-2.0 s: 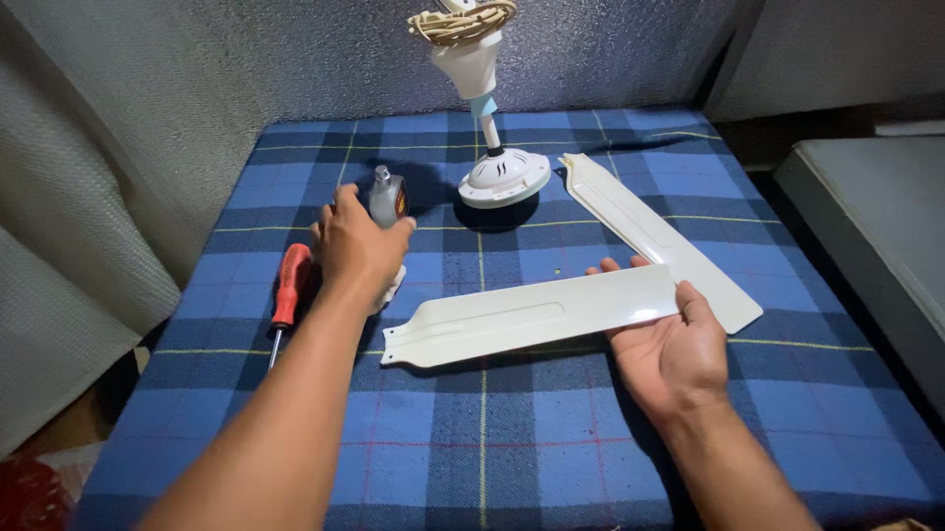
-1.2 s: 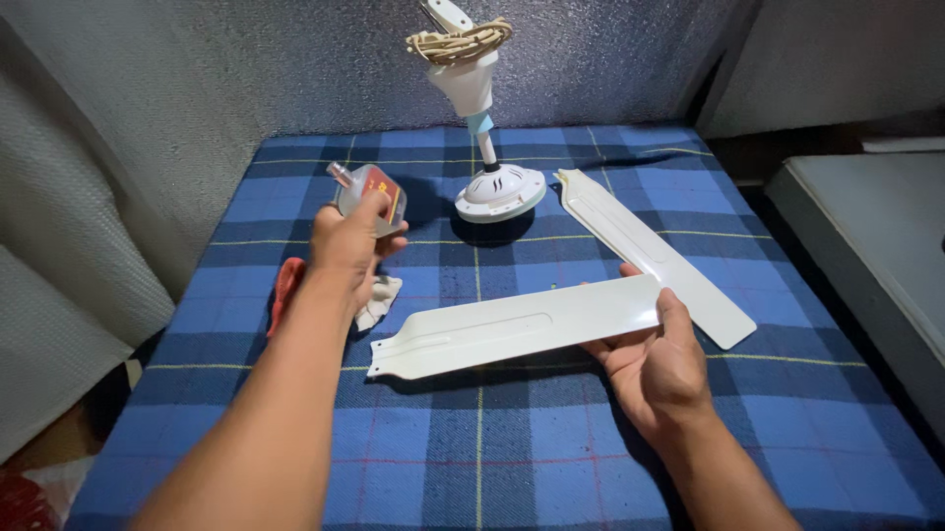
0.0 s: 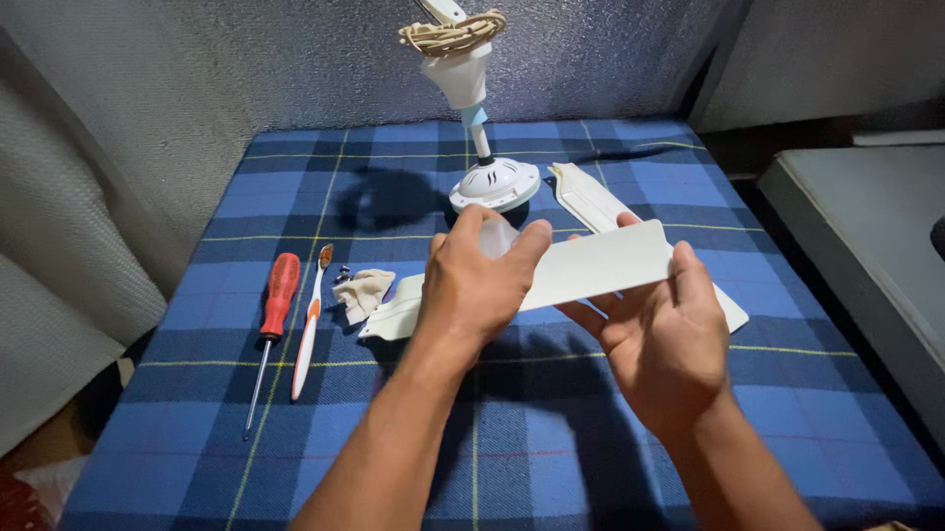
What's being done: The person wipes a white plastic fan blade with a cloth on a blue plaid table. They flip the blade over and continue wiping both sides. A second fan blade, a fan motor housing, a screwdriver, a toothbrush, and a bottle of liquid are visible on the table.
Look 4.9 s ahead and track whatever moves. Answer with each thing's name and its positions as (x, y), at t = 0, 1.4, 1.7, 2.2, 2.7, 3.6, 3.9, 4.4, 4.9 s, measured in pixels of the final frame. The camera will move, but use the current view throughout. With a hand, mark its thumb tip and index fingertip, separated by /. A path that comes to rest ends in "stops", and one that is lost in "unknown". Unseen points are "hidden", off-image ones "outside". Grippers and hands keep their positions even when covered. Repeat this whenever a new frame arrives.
white plastic fan blade: (534, 276) (543, 275) (551, 283) (550, 292) (540, 303) (535, 307) (535, 307) (531, 306) (523, 307)
small clear bottle with red label: (495, 236) (358, 278) (340, 278) (374, 262) (389, 205) (377, 196) (378, 196) (339, 186) (297, 204)
left hand: (548, 230)/(500, 229) (402, 256)/(369, 277) (385, 257)/(339, 274) (365, 203)/(386, 240) (403, 203)/(398, 203) (392, 225)/(341, 201) (396, 216)/(336, 192) (359, 189)/(320, 200) (311, 204)/(251, 203)
right hand: (684, 242)/(608, 210) (701, 236)/(665, 246) (703, 261)/(682, 278) (689, 277)/(662, 268) (666, 299)/(656, 290) (660, 292)/(649, 292) (659, 289)/(643, 288) (660, 289)/(646, 290) (653, 286)/(638, 295)

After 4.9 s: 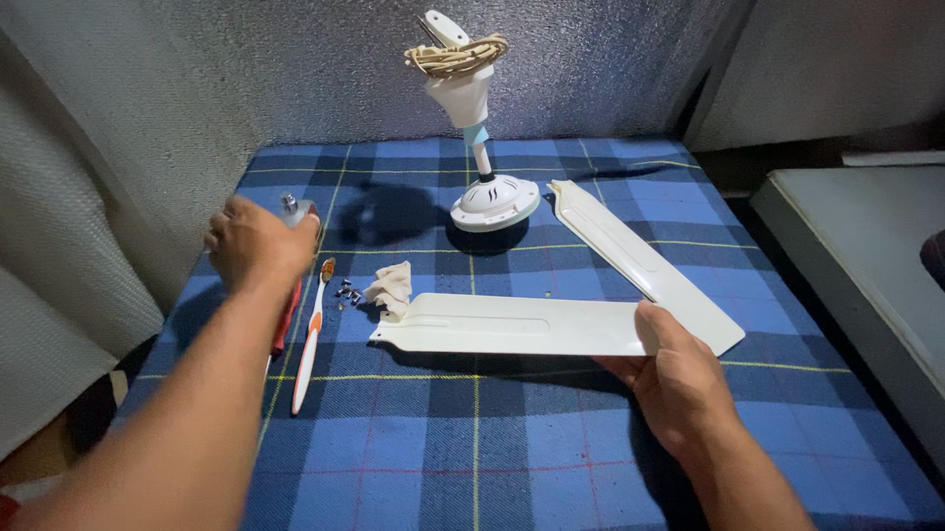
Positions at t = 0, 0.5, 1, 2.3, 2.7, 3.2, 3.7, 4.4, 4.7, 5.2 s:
white plastic fan blade: (520, 324) (516, 329) (503, 344) (506, 347) (506, 345) (507, 350) (508, 348) (500, 350) (493, 345) (492, 347)
small white cloth: (390, 288) (385, 278) (398, 316) (389, 314) (396, 302) (389, 321) (504, 335) (403, 320) (536, 335) (408, 314)
left hand: (312, 220)/(252, 217) (378, 283)/(373, 275) (406, 318)/(386, 318) (394, 308)/(387, 312) (388, 298)/(387, 300) (378, 319)/(364, 326) (506, 353)/(501, 339) (393, 325)/(383, 320) (531, 350)/(525, 340) (403, 320)/(390, 315)
right hand: (647, 307)/(633, 315) (618, 308)/(600, 313) (602, 336)/(583, 344) (593, 336)/(566, 338) (590, 333)/(569, 341) (591, 335)/(565, 337) (590, 336)/(563, 339) (577, 331)/(555, 344) (582, 332)/(553, 337) (584, 320)/(559, 344)

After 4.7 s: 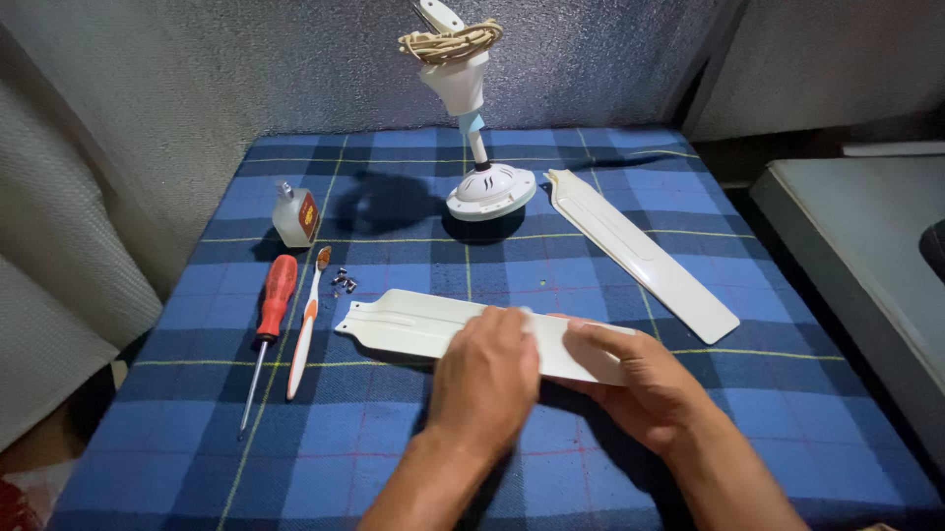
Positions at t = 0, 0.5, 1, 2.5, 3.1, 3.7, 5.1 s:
small white cloth: (524, 320) (394, 303) (499, 310) (462, 301) (542, 312) (419, 293) (398, 294)
left hand: (524, 338)/(519, 328) (398, 309)/(384, 304) (507, 326)/(499, 320) (459, 305)/(454, 312) (542, 332)/(538, 327) (417, 292)/(413, 294) (397, 302)/(393, 306)

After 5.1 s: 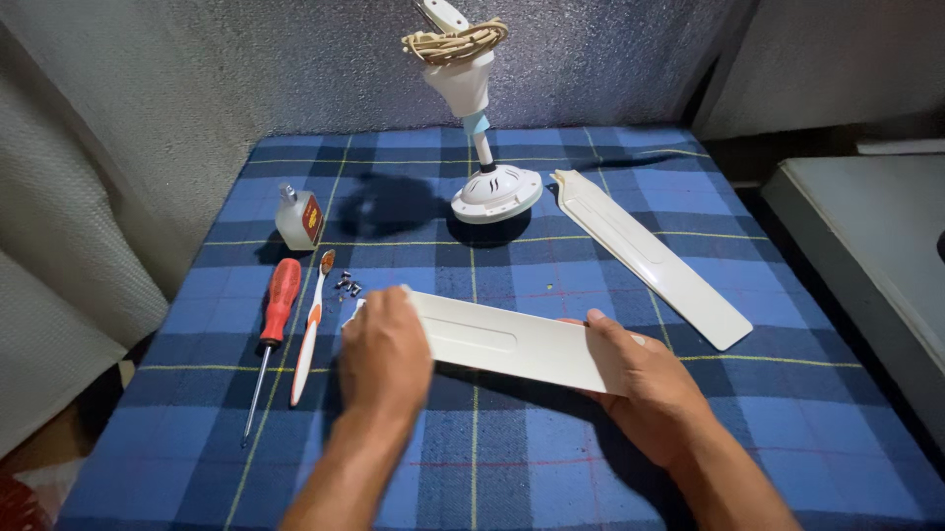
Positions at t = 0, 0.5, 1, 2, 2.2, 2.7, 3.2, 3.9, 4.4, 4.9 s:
small white cloth: (405, 296) (555, 329) (412, 320) (424, 326) (471, 334) (534, 337) (524, 327) (563, 311) (544, 317) (447, 332)
left hand: (404, 304)/(400, 308) (556, 354)/(555, 334) (410, 323)/(409, 317) (417, 332)/(420, 317) (469, 347)/(466, 330) (527, 327)/(540, 327) (513, 320)/(532, 312) (564, 313)/(560, 307) (546, 307)/(541, 308) (454, 337)/(440, 327)
right hand: (597, 314)/(561, 333) (601, 314)/(570, 333) (602, 311)/(584, 350) (601, 310)/(576, 339) (601, 312)/(577, 337) (597, 310)/(563, 333) (600, 316)/(609, 301) (576, 315)/(574, 304) (614, 299)/(594, 301) (619, 312)/(591, 314)

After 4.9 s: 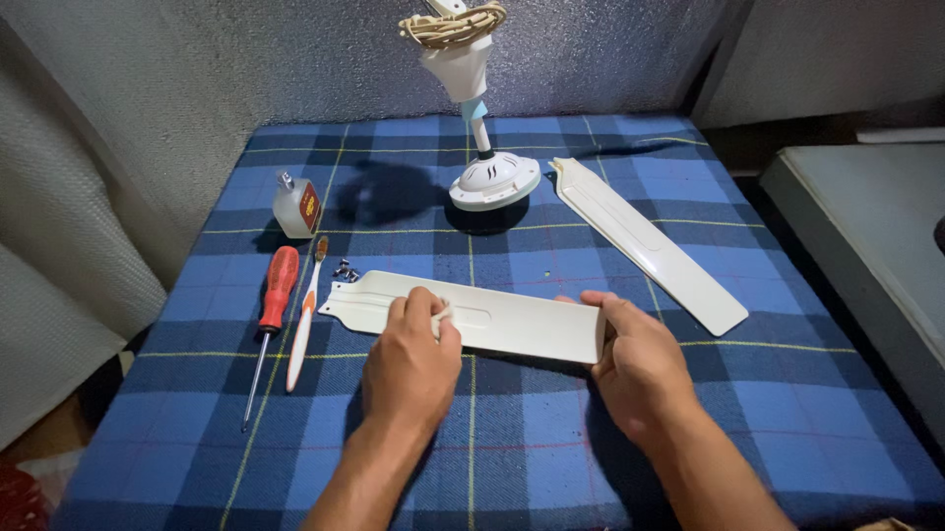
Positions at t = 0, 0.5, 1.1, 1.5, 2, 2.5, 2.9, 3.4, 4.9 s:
small white cloth: (440, 316) (573, 320) (599, 321) (602, 338) (564, 324) (529, 312) (457, 293) (608, 310) (498, 304)
left hand: (447, 321)/(434, 311) (580, 345)/(570, 327) (594, 324)/(591, 314) (601, 367)/(603, 362) (588, 371)/(593, 365) (528, 328)/(527, 318) (467, 311)/(457, 297) (616, 338)/(612, 329) (500, 320)/(498, 310)
right hand: (611, 295)/(583, 298) (640, 275)/(567, 299) (671, 270)/(570, 304) (637, 277)/(571, 306) (604, 301)/(565, 304) (606, 309)/(570, 309) (605, 303)/(565, 307) (627, 293)/(580, 313) (610, 302)/(576, 300)

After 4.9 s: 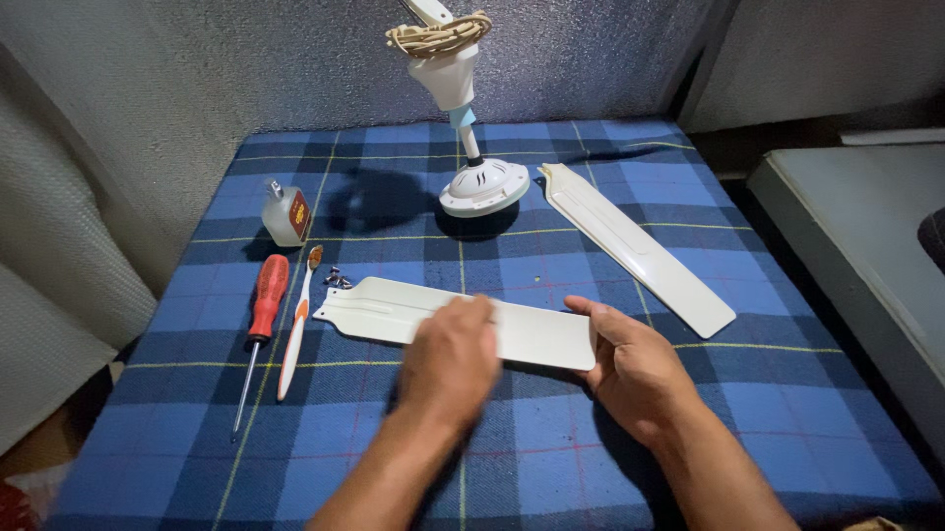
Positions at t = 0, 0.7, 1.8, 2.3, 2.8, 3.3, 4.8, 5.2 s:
white plastic fan blade: (458, 323) (460, 321) (459, 322) (459, 322) (477, 315) (506, 308) stops
small white cloth: (487, 310) (566, 326) (467, 338) (360, 317) (336, 294) (374, 319) (643, 291) (636, 320)
left hand: (489, 326)/(487, 316) (566, 345)/(560, 339) (468, 358)/(466, 354) (357, 319)/(355, 313) (334, 295)/(325, 282) (383, 316)/(373, 305) (637, 305)/(642, 291) (629, 338)/(624, 333)
right hand: (598, 305)/(565, 303) (599, 306)/(566, 304) (589, 300)/(561, 302) (593, 302)/(563, 305) (625, 287)/(591, 300) (582, 285)/(574, 299) (631, 299)/(582, 278) (645, 301)/(588, 276)

